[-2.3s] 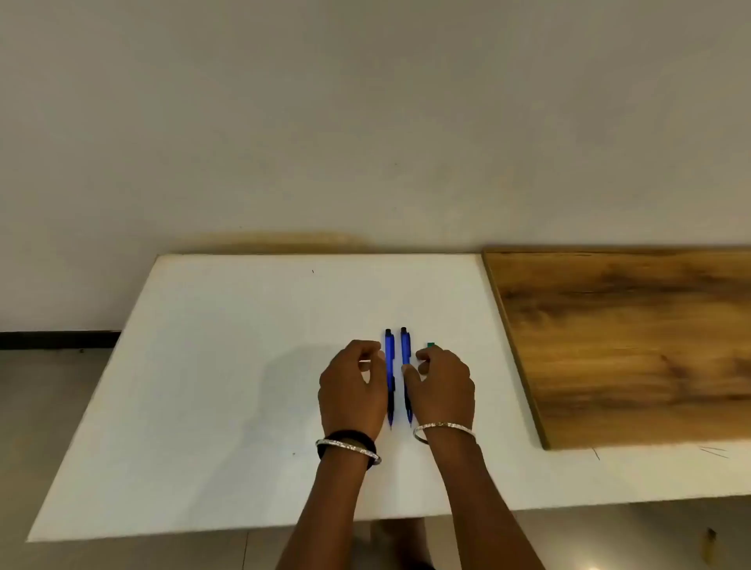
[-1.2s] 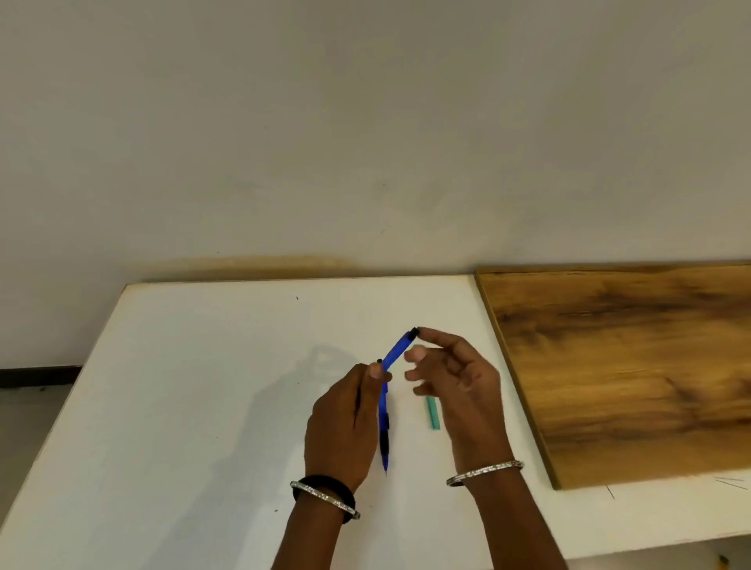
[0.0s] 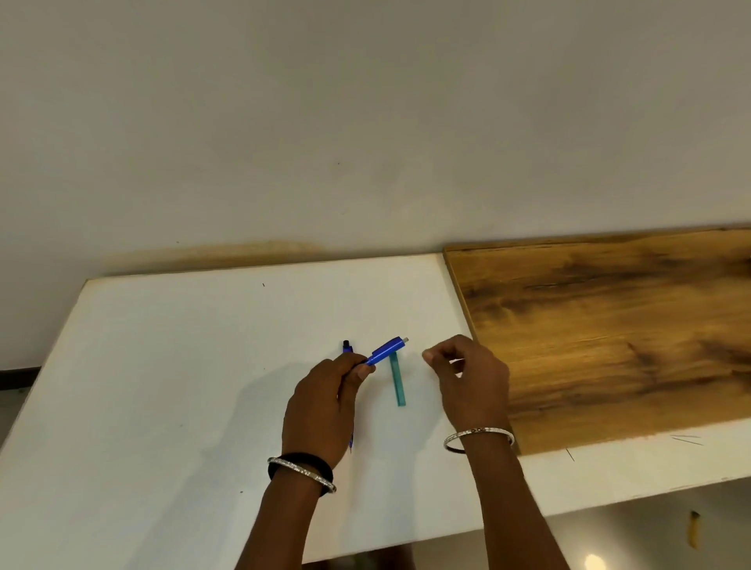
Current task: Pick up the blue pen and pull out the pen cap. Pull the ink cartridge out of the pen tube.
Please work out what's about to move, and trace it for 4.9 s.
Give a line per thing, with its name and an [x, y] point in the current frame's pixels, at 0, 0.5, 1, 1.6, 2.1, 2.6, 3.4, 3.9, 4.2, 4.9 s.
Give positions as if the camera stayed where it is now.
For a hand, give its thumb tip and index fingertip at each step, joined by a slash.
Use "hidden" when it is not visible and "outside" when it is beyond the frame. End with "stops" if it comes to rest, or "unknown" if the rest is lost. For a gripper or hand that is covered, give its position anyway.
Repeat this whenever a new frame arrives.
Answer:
blue mechanical pencil: [371, 360] [383, 365] [386, 363] [388, 363] [374, 357] [359, 349] [353, 362] [360, 367] [346, 360] [369, 377]
translucent teal lead case: [398, 380] [398, 380] [398, 380] [398, 380] [398, 380] [396, 375] [370, 373] [385, 370] [373, 357] hidden
small dark green case cap: [393, 356] [393, 356] [393, 356] [393, 356] [393, 356] [391, 356] [377, 349] hidden hidden hidden
tiny pencil eraser: [406, 340] [418, 345] hidden hidden [437, 380] stops
left hand: [364, 363]/[370, 358] [376, 366]/[381, 360] [379, 365]/[383, 356] [385, 362]/[388, 360] [370, 356]/[376, 359] [365, 354]/[362, 358] [380, 360]/[375, 359] [386, 366]/[383, 372] [372, 355]/[368, 355] [372, 374]/[377, 356]
right hand: [429, 351]/[433, 353] [425, 350]/[436, 347] [421, 347]/[421, 340] [443, 371]/[443, 370] [445, 359]/[445, 354] [389, 372]/[403, 368] [389, 349]/[388, 336] [414, 341]/[410, 346] [384, 382]/[389, 381] [393, 375]/[385, 366]

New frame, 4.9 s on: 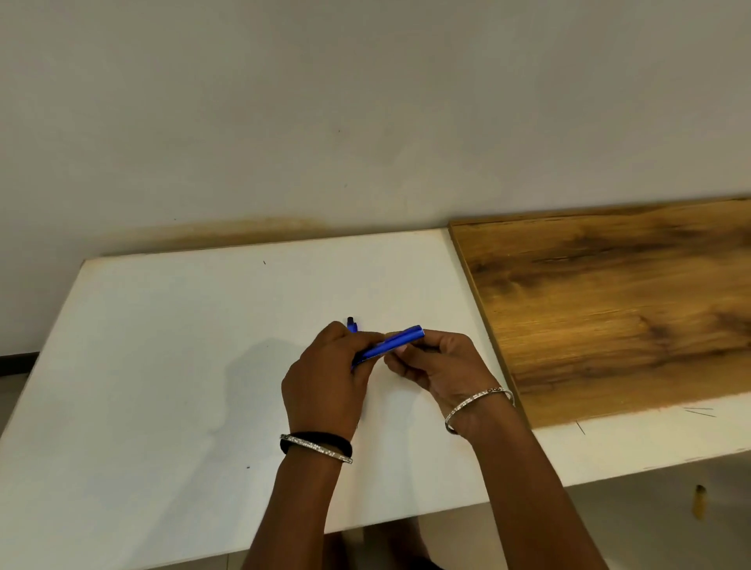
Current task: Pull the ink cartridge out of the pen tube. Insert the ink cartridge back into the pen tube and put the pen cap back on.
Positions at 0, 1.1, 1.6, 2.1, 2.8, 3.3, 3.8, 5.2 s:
blue mechanical pencil: [373, 351] [347, 332] [346, 333] [369, 345] [362, 338] [379, 348] [382, 348] [376, 343]
translucent teal lead case: hidden [380, 329] [377, 329] [396, 358] [420, 395] stops
thin pencil lead: hidden hidden [400, 326] [412, 354] [427, 389] [431, 313] [435, 312] hidden
left hand: [375, 348]/[380, 330] [373, 325]/[373, 326] [370, 325]/[370, 331] [395, 341]/[390, 351] [377, 324]/[385, 338] [395, 341]/[395, 353] [398, 344]/[396, 352] [392, 340]/[390, 344]
right hand: [397, 350]/[389, 341] [407, 308]/[401, 309] [424, 296]/[414, 308] [398, 320]/[397, 326] [410, 350]/[419, 352] [455, 282]/[452, 287] [459, 281]/[457, 285] [414, 299]/[412, 299]

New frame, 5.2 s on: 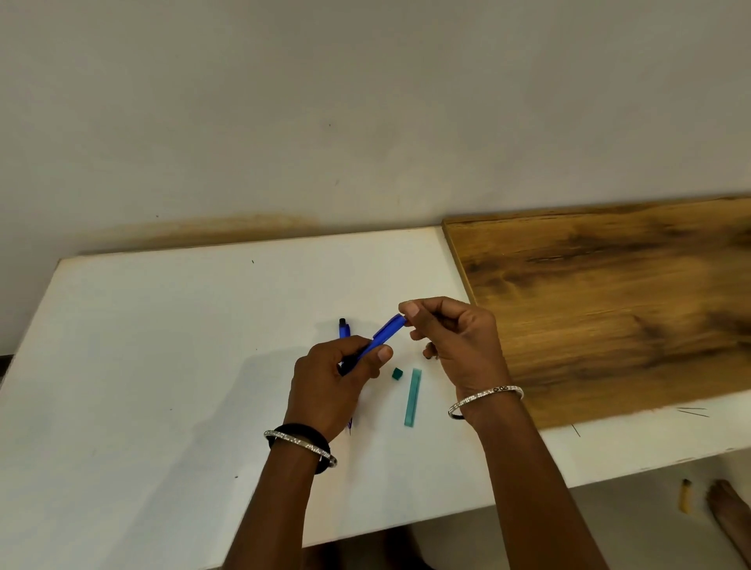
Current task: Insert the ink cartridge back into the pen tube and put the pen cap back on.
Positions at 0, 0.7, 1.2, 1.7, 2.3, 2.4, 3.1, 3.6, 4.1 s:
small black pencil cap: [429, 354] [429, 354] [429, 354] [429, 354] [429, 354] [429, 354] [430, 353] [430, 353] [413, 320]
tiny pencil eraser: [438, 357] [438, 357] [437, 355] [414, 315] [412, 326] [411, 329] [409, 325] stops
right hand: [407, 302]/[405, 301] [453, 317]/[455, 313] [435, 349]/[439, 343] [419, 316]/[418, 303] [416, 327]/[412, 321] [414, 330]/[409, 324] [417, 328]/[416, 307] [426, 345]/[432, 337] [417, 321]/[411, 312]

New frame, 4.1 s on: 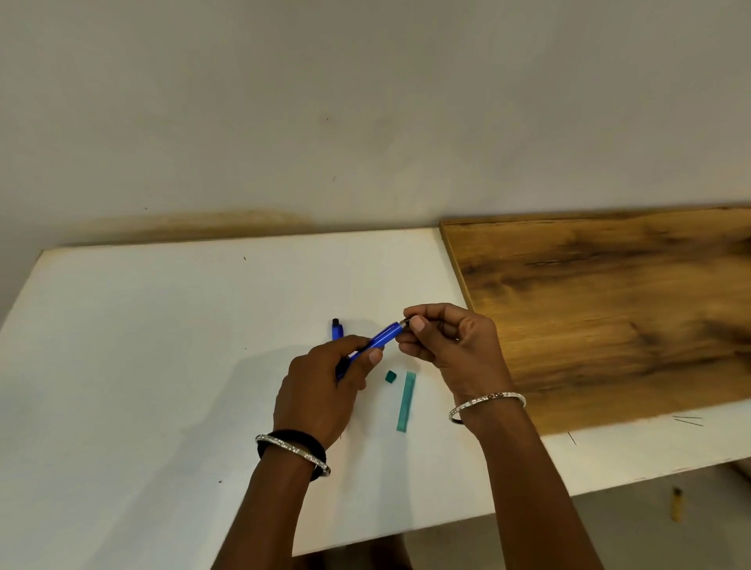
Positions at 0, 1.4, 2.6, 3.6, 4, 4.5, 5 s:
blue mechanical pencil: [367, 348] [409, 348] [468, 349] [465, 351] [466, 352] [468, 351] [481, 347]
small black pencil cap: [410, 321] [441, 324] [530, 322] [529, 319] [529, 319] [532, 317] [550, 324]
left hand: [374, 345]/[371, 335] [411, 355]/[414, 349] [411, 374]/[430, 349] [405, 373]/[427, 351] [405, 374]/[426, 349] [405, 376]/[427, 348] [387, 361]/[409, 361]
right hand: [414, 322]/[407, 313] [452, 282]/[416, 297] [508, 303]/[512, 308] [508, 297]/[509, 302] [509, 297]/[511, 302] [510, 294]/[512, 301] [529, 304]/[531, 309]

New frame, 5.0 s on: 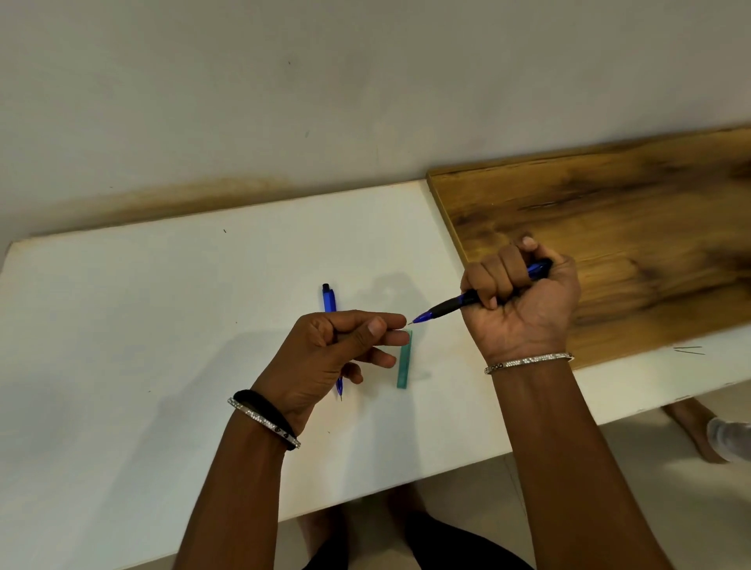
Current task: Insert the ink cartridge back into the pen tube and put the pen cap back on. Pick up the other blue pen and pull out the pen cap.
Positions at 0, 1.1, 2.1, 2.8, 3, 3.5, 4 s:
blue mechanical pencil: [474, 296] [493, 293] [367, 342] [349, 332] [342, 332] [343, 341] [343, 341]
blue mechanical pencil: [333, 337] [333, 337] [331, 332] [297, 299] [284, 301] [300, 302] [334, 309]
small black pencil cap: [546, 266] [572, 276] [353, 284] [339, 285] [332, 286] [329, 285] [325, 285]
small black pencil cap: [326, 287] [326, 287] [336, 287] [323, 244] [313, 254] [338, 271] [377, 280]
left hand: [378, 319]/[402, 318] [391, 326]/[419, 311] [333, 329]/[312, 331] [302, 302]/[298, 280] [292, 295]/[297, 291] [308, 297]/[310, 288] [344, 300]/[344, 289]
right hand: [523, 247]/[524, 251] [558, 254]/[549, 266] [350, 301]/[368, 318] [334, 304]/[352, 302] [331, 303]/[346, 302] [341, 267]/[340, 271] [374, 281]/[372, 277]

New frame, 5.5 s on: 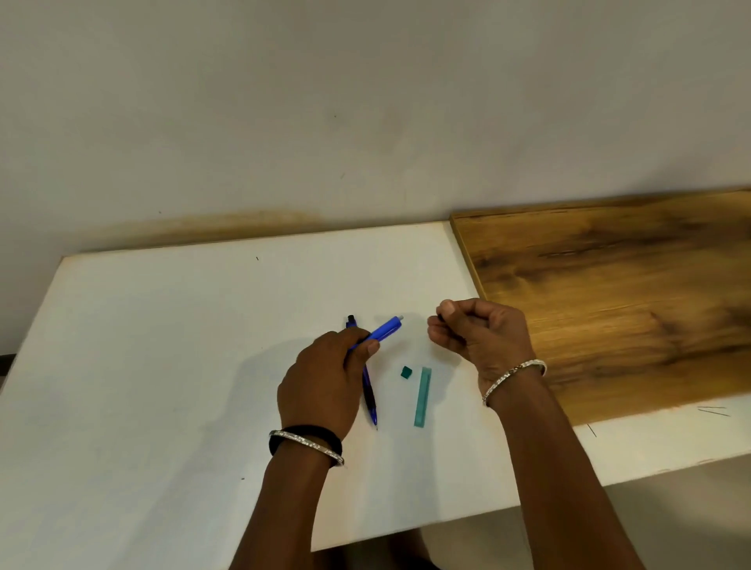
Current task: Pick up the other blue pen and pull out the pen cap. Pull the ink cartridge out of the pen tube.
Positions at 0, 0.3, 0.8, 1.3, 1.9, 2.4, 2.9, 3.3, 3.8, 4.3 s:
blue mechanical pencil: [363, 342] [362, 342] [359, 342] [367, 345] [360, 342] [358, 337] [360, 340] [376, 348] [352, 327] [338, 321]
small black pencil cap: [440, 316] hidden hidden hidden [413, 343] [413, 343] [413, 343] hidden hidden hidden
translucent teal lead case: [422, 397] [422, 397] [422, 397] [422, 397] [422, 397] [422, 397] [429, 398] [419, 329] [403, 323] [401, 316]
tiny pencil eraser: [401, 317] [400, 316] [396, 318] hidden hidden [421, 337] [421, 337] hidden hidden hidden
left hand: [370, 335]/[369, 330] [370, 335]/[366, 327] [366, 336]/[361, 330] [376, 339]/[372, 327] [369, 332]/[368, 339] [364, 332]/[363, 342] [366, 333]/[365, 344] [419, 355]/[408, 350] [375, 310]/[367, 310] [360, 303]/[350, 303]
right hand: [439, 307]/[437, 311] [404, 329]/[411, 325] [407, 342]/[421, 319] [407, 317]/[404, 320] [425, 339]/[426, 333] [398, 390]/[438, 387] [407, 383]/[435, 381] [411, 323]/[418, 326] [416, 323]/[401, 322] [422, 326]/[407, 320]

